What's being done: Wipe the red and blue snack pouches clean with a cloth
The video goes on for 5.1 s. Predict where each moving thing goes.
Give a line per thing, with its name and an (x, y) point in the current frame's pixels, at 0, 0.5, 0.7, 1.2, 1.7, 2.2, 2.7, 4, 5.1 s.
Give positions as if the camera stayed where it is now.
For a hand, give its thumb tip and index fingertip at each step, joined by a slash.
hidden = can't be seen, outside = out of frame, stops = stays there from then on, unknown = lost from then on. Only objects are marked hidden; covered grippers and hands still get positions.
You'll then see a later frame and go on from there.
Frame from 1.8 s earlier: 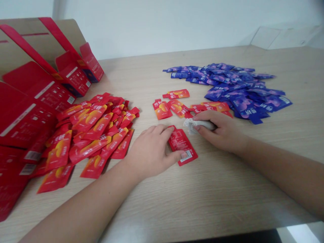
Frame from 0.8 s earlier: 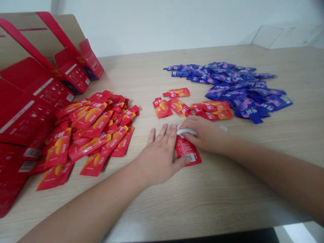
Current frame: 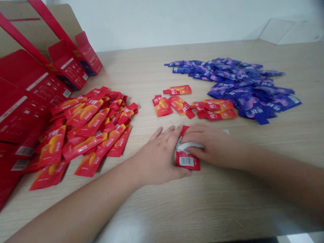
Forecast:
white cloth: (188, 146) (193, 147) (191, 160) (196, 132) (190, 156) (196, 140) (195, 132) (197, 124) (192, 128)
red snack pouch: (188, 151) (188, 150) (186, 147) (188, 149) (187, 149) (188, 150) (188, 149) hidden (84, 115)
red snack pouch: (162, 106) (162, 106) (162, 106) (162, 106) (162, 106) (162, 106) (162, 106) (162, 106) (173, 142)
left hand: (190, 175)/(183, 128) (190, 174)/(183, 128) (190, 172)/(182, 127) (188, 169)/(182, 127) (189, 169)/(182, 130) (188, 167)/(182, 129) (187, 166)/(183, 129) (94, 96)/(92, 98) (190, 153)/(175, 128)
right hand: (188, 149)/(181, 148) (194, 153)/(186, 150) (193, 164)/(186, 165) (196, 137)/(188, 132) (192, 157)/(185, 155) (195, 145)/(190, 140) (191, 138)/(186, 135) (194, 125)/(193, 123) (192, 131)/(186, 128)

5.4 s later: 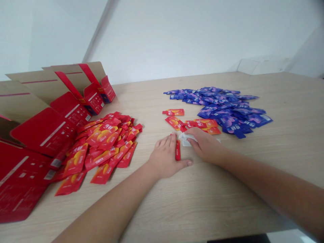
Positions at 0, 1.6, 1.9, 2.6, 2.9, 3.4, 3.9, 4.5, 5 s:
white cloth: (187, 139) (196, 154) (196, 154) (196, 154) (180, 152) (176, 166) (180, 157) (181, 153) (180, 153)
red snack pouch: (178, 150) (173, 156) (173, 156) (173, 156) (174, 156) (173, 153) (179, 161) stops

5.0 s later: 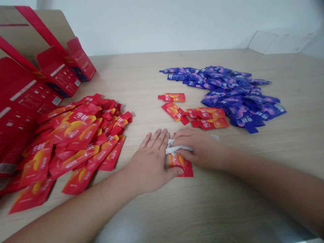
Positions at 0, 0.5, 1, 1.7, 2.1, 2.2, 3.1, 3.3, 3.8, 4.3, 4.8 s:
white cloth: (178, 148) (183, 152) (184, 137) (194, 126) (192, 128) (188, 132) (182, 155) (183, 153) (179, 179) (184, 149) (178, 179)
red snack pouch: (180, 159) (180, 159) (181, 157) (170, 145) (177, 160) (177, 161) (179, 168) (180, 167) (177, 160) (180, 168) (178, 163)
left hand: (181, 170)/(170, 135) (179, 170)/(173, 131) (179, 169)/(179, 139) (161, 150)/(171, 135) (177, 190)/(177, 149) (177, 196)/(177, 147) (183, 195)/(178, 138) (186, 191)/(180, 140) (180, 179)/(178, 138) (180, 183)/(176, 142) (183, 182)/(179, 145)
right hand: (177, 152)/(173, 151) (188, 156)/(181, 154) (186, 140)/(180, 139) (194, 129)/(192, 126) (192, 132)/(188, 125) (193, 136)/(186, 131) (185, 158)/(181, 160) (185, 155)/(180, 155) (186, 178)/(179, 179) (187, 152)/(181, 150) (184, 183)/(180, 181)

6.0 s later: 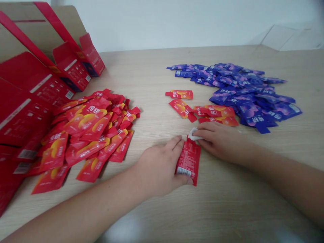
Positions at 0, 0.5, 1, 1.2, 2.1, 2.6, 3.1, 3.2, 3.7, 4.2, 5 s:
white cloth: (195, 134) (201, 128) (200, 130) (199, 130) (198, 129) (201, 128) (199, 136) (198, 136) (202, 135) (191, 150) (194, 167)
red snack pouch: (189, 160) (197, 164) (81, 104) hidden hidden hidden hidden hidden hidden hidden hidden
red snack pouch: (182, 109) (182, 109) (182, 109) (182, 109) (182, 114) (197, 152) (196, 155) (196, 156) (191, 155) (189, 157) (187, 147)
left hand: (192, 181)/(184, 141) (189, 175)/(192, 152) (84, 110)/(88, 98) (84, 104)/(85, 98) (186, 121)/(183, 110) (197, 165)/(184, 128) (191, 160)/(186, 132) (194, 159)/(185, 133) (192, 172)/(193, 138) (192, 171)/(190, 130) (194, 171)/(188, 130)
right hand: (198, 140)/(192, 138) (200, 130)/(195, 127) (197, 131)/(194, 128) (198, 131)/(194, 129) (195, 133)/(194, 124) (197, 130)/(197, 124) (198, 140)/(191, 136) (197, 141)/(191, 135) (200, 139)/(201, 128) (191, 154)/(184, 151) (198, 172)/(192, 174)

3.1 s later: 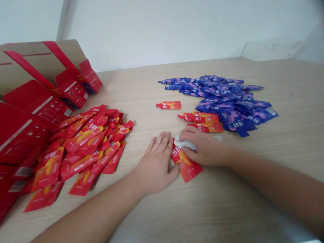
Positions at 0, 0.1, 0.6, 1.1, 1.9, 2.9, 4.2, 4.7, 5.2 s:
white cloth: (185, 144) (185, 144) (186, 143) (179, 158) (179, 174) (176, 153) (182, 170) (179, 158) (183, 141)
red snack pouch: (185, 163) (185, 163) (179, 163) (178, 165) (176, 155) (178, 160) (175, 157) (177, 158) (179, 156)
left hand: (180, 168)/(175, 140) (182, 167)/(174, 142) (181, 180)/(180, 146) (180, 178)/(177, 139) (182, 179)/(176, 139) (181, 176)/(176, 138) (181, 176)/(177, 139) (183, 174)/(176, 139) (179, 173)/(174, 138)
right hand: (185, 148)/(178, 144) (184, 149)/(178, 143) (185, 147)/(184, 137) (180, 161)/(173, 160) (183, 178)/(177, 181) (184, 158)/(177, 161) (185, 174)/(178, 179) (180, 162)/(174, 163) (181, 147)/(176, 143)

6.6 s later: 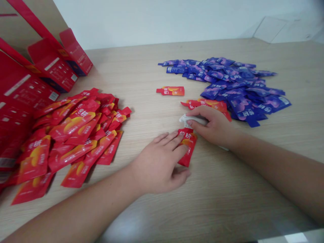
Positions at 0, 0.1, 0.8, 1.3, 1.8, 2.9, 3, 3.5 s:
white cloth: (192, 121) (193, 121) (199, 115) (197, 126) (185, 145) (183, 146) (184, 145) (187, 132)
red snack pouch: (186, 146) (185, 150) (182, 145) (181, 150) (181, 152) (182, 143) (182, 143) (184, 140)
left hand: (187, 171)/(188, 148) (190, 173)/(188, 149) (169, 149)/(179, 139) (189, 182)/(185, 130) (188, 175)/(180, 128) (184, 160)/(179, 130) (185, 161)/(180, 131) (183, 156)/(178, 135)
right hand: (189, 122)/(187, 118) (189, 122)/(187, 118) (195, 115)/(195, 110) (195, 129)/(195, 119) (182, 150)/(177, 148) (182, 152)/(176, 151) (182, 150)/(176, 147) (185, 135)/(181, 132)

